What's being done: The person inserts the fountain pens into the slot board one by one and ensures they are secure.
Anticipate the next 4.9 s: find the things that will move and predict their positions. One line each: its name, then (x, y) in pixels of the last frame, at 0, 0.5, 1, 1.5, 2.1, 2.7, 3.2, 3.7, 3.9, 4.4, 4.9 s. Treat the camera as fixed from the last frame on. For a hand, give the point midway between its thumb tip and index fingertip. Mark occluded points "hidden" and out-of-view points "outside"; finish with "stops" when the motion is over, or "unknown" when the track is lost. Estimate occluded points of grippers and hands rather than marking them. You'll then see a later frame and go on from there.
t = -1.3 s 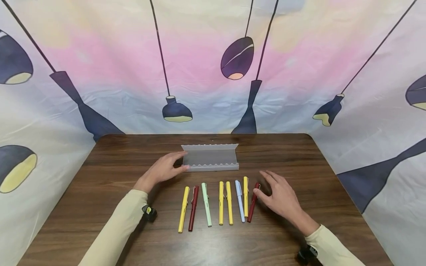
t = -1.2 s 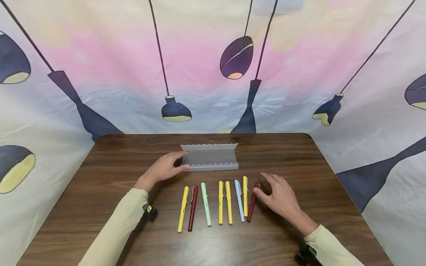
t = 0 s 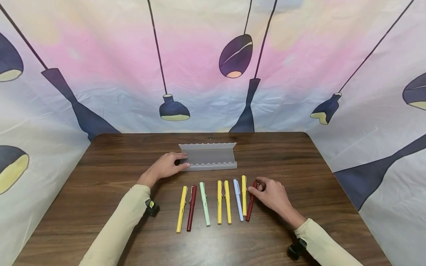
dark red fountain pen: (251, 202) (251, 202) (252, 202) (255, 201) (259, 186) (253, 171) (248, 155) (239, 147) (237, 146) (234, 146) (233, 148)
right hand: (248, 185) (247, 186) (247, 186) (250, 184) (251, 168) (246, 153) (240, 138) (233, 131) (231, 131) (228, 133) (226, 137)

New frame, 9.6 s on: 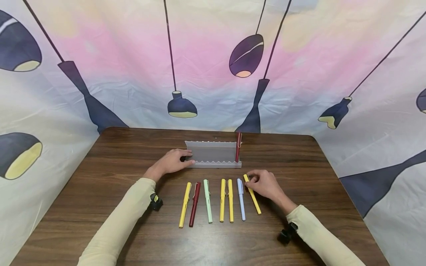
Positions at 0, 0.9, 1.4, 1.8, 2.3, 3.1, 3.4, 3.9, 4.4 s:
yellow fountain pen: (252, 194) (255, 186) (251, 177) (248, 170) (243, 159) (236, 147) (234, 146) (233, 147) (232, 149)
right hand: (241, 180) (248, 171) (246, 162) (242, 155) (238, 145) (232, 133) (230, 133) (228, 135) (227, 138)

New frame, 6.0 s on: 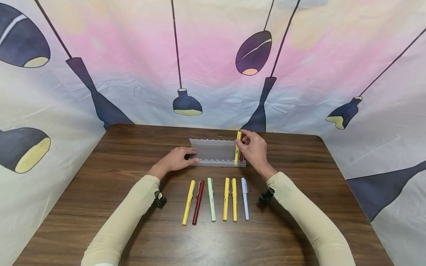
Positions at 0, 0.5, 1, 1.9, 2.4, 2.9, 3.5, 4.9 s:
light blue fountain pen: (245, 199) (245, 199) (245, 199) (245, 199) (245, 199) (245, 198) (248, 198) (245, 179)
right hand: (233, 135) (236, 138) (241, 151) (238, 177) (236, 181) (235, 183) (238, 182) (240, 161)

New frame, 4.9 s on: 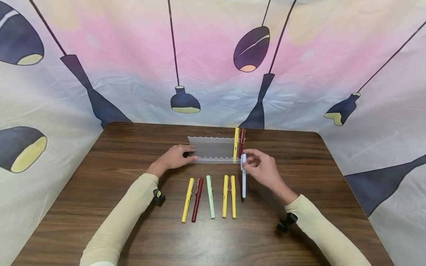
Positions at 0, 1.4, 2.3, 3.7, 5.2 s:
light blue fountain pen: (244, 176) (236, 145) (231, 145) stops
right hand: (239, 159) (232, 131) (228, 133) (226, 133) (229, 165)

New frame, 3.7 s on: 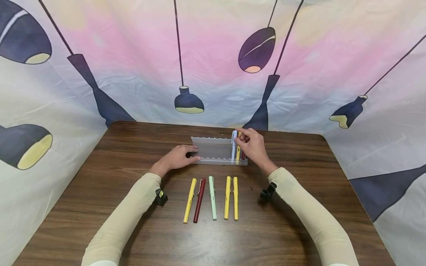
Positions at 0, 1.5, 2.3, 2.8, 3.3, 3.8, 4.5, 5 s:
yellow fountain pen: (236, 198) (236, 198) (236, 198) (236, 198) (238, 199) (238, 199) (241, 195) (240, 184)
right hand: (230, 134) (232, 166) (228, 181) (228, 182) (230, 183) (231, 182) (233, 179) (234, 166)

